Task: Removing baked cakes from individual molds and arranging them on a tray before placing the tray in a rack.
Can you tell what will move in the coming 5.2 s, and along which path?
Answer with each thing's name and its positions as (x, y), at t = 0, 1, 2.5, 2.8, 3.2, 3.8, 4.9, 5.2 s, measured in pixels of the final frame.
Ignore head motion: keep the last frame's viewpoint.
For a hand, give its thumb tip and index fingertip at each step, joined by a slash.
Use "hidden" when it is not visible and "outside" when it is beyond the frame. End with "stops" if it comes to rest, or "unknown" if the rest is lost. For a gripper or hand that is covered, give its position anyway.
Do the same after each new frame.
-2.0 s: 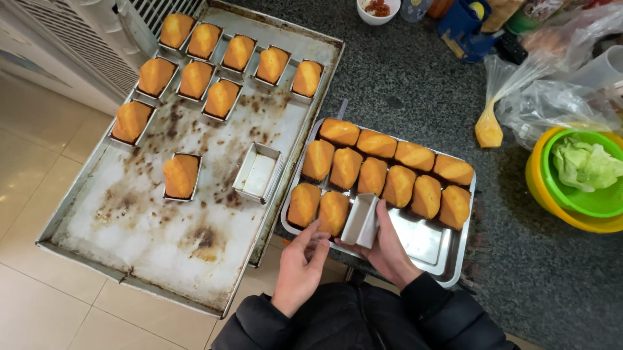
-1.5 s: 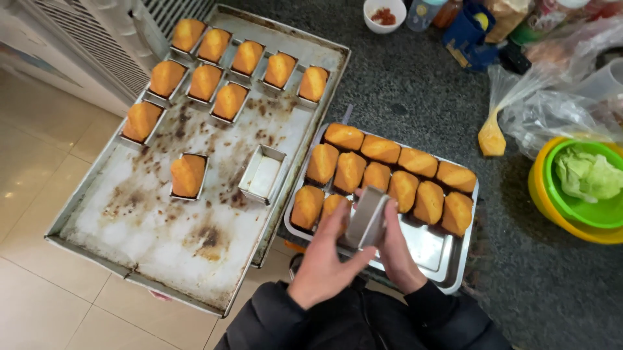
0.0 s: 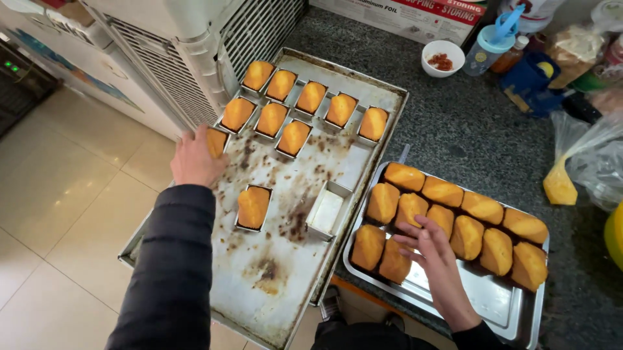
small metal loaf mold: (215, 145) (493, 310) (481, 284) (475, 283) (471, 282) (371, 227) (330, 208) (330, 208)
small metal loaf mold: (293, 141) (293, 141) (293, 141) (293, 141) (293, 141) (293, 141) (303, 137) (309, 144)
golden mini loaf cake: (214, 142) (478, 303) (428, 277) stops
golden mini loaf cake: (294, 137) (294, 137) (294, 137) (294, 137) (294, 137) (294, 137) (303, 134) (309, 142)
left hand: (226, 158)/(205, 125) (481, 308)/(462, 271) (403, 306)/(397, 284) (401, 307)/(395, 284) (406, 313)/(394, 287) (388, 241)/(358, 196) (310, 151)/(293, 112) (314, 160)/(304, 120)
right hand: (424, 232)/(414, 218) (491, 295)/(472, 286) (503, 278)/(463, 261) (498, 276)/(457, 260) (495, 275)/(459, 259) (445, 253)/(422, 222) (456, 233)/(432, 219) (449, 237)/(429, 223)

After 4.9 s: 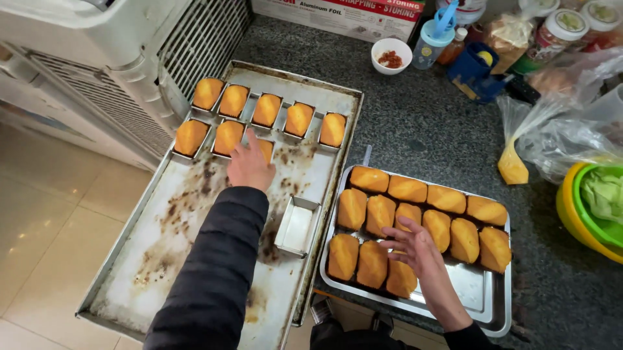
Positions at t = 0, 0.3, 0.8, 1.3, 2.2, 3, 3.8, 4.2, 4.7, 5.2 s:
small metal loaf mold: (263, 153) (270, 159) (360, 208) (469, 292) (498, 288) (478, 283) (351, 239) (307, 225) (301, 224) (301, 224)
golden mini loaf cake: (263, 150) (270, 157) (349, 206) (453, 293) (447, 276) (437, 282) stops
left hand: (273, 165)/(248, 129) (277, 174)/(261, 135) (378, 233)/(353, 177) (468, 298)/(448, 265) (467, 302)/(446, 264) (417, 328)/(402, 298) (363, 261)/(327, 213) (327, 239)/(289, 197) (245, 144)/(219, 124) (246, 140)/(207, 107)
right hand: (421, 233)/(398, 221) (415, 238)/(396, 225) (413, 254)/(397, 235) (478, 283)/(454, 276) (523, 288)/(482, 276) (503, 284)/(465, 265) (435, 266)/(402, 241) (416, 246)/(390, 231) (422, 227)/(399, 218) (420, 234)/(401, 224)

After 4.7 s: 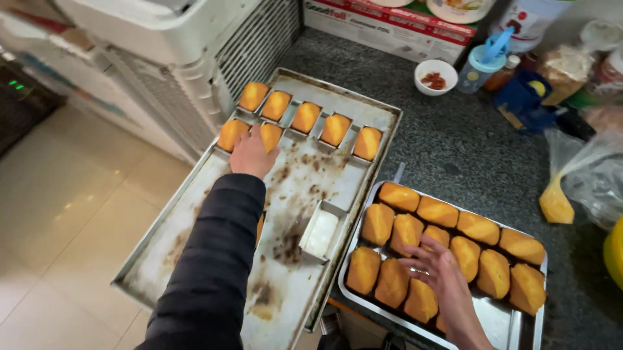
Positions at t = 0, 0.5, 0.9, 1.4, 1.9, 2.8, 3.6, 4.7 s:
small metal loaf mold: (270, 139) (266, 133) (382, 251) outside outside outside (526, 339) (330, 227)
golden mini loaf cake: (270, 136) (266, 130) (374, 251) (485, 346) outside (512, 343) (490, 329) (490, 329)
left hand: (279, 148)/(257, 126) (280, 144)/(249, 109) (401, 279)/(366, 220) outside/(482, 311) outside/(499, 332) outside/(497, 325) outside/(460, 323) (354, 239)/(313, 191)
right hand: (445, 253)/(421, 240) (442, 259)/(423, 247) (423, 283)/(408, 258) (501, 338)/(481, 329) outside outside/(530, 327) (556, 338)/(510, 315) (447, 262)/(426, 242)

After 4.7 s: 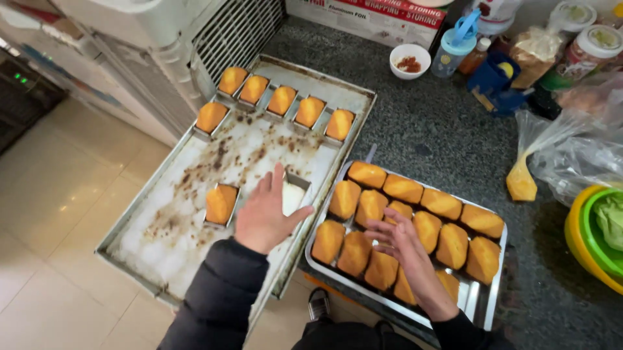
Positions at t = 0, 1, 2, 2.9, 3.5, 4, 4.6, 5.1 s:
small metal loaf mold: (339, 128) (348, 118) (530, 345) (521, 338) (519, 312) (499, 301) (289, 183) (284, 181)
golden mini loaf cake: (339, 124) (349, 115) (508, 338) (492, 330) (480, 307) stops
left hand: (314, 207)/(279, 163) (356, 133)/(349, 107) outside/(519, 316) (509, 341)/(485, 307) (451, 333)/(453, 327) outside/(479, 304) (296, 203)/(270, 155) (267, 167)/(262, 175)
right hand: (399, 227)/(385, 212) (469, 267)/(449, 255) (523, 319)/(497, 307) (555, 328)/(539, 315) (562, 303)/(512, 283) (544, 296)/(494, 278) (480, 265)/(453, 250) (370, 218)/(361, 208)

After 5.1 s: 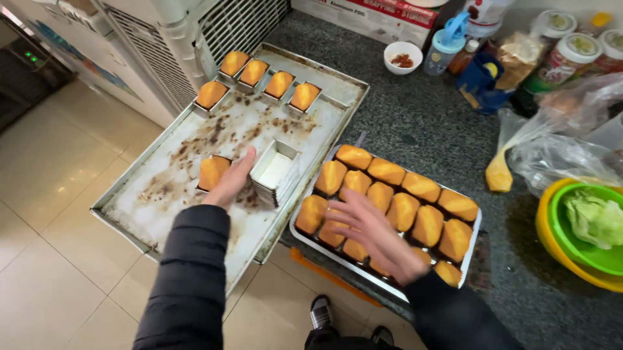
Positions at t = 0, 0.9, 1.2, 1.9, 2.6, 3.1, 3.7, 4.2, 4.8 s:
small metal loaf mold: (274, 164) (387, 130) (473, 132) (501, 96) (501, 96) (501, 96) hidden hidden hidden
stack of empty metal molds: (274, 173) (385, 135) (460, 141) (483, 112) stops
shiny steel tray of cakes: (386, 220) (386, 220) (386, 220) (386, 220) (386, 227) (393, 243) outside outside outside
left hand: (259, 147)/(254, 158) (375, 115)/(360, 109) (461, 127)/(436, 124) (372, 124)/(366, 112) (307, 197)/(300, 196) (304, 199)/(304, 217) outside outside outside
right hand: (348, 196)/(343, 191) (385, 122)/(396, 125) (465, 135)/(472, 141) (522, 154)/(506, 161) (491, 260)/(459, 262) (542, 273)/(476, 269) outside outside outside

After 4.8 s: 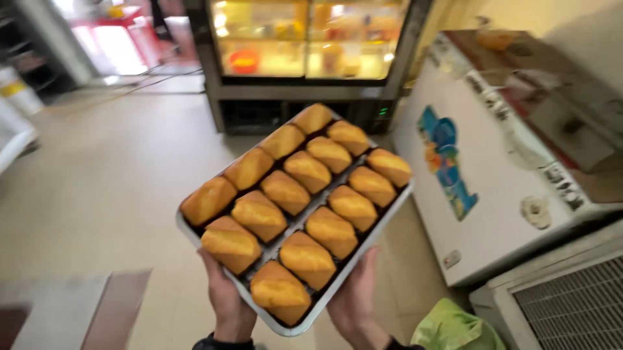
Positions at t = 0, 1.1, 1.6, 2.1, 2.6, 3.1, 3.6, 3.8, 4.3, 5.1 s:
shiny steel tray of cakes: (297, 214) (410, 90) (434, 53) (462, 54) (469, 54) hidden hidden hidden hidden hidden
left hand: (202, 248)/(233, 220) (370, 73)/(375, 92) (408, 46)/(413, 57) (438, 55)/(442, 64) (434, 67)/(444, 76) (477, 203)/(480, 227) outside outside outside outside
right hand: (381, 245)/(335, 220) (456, 89)/(438, 97) (506, 94)/(487, 98) (505, 124)/(487, 123) (488, 142)/(473, 141) (475, 194)/(492, 209) outside outside outside outside

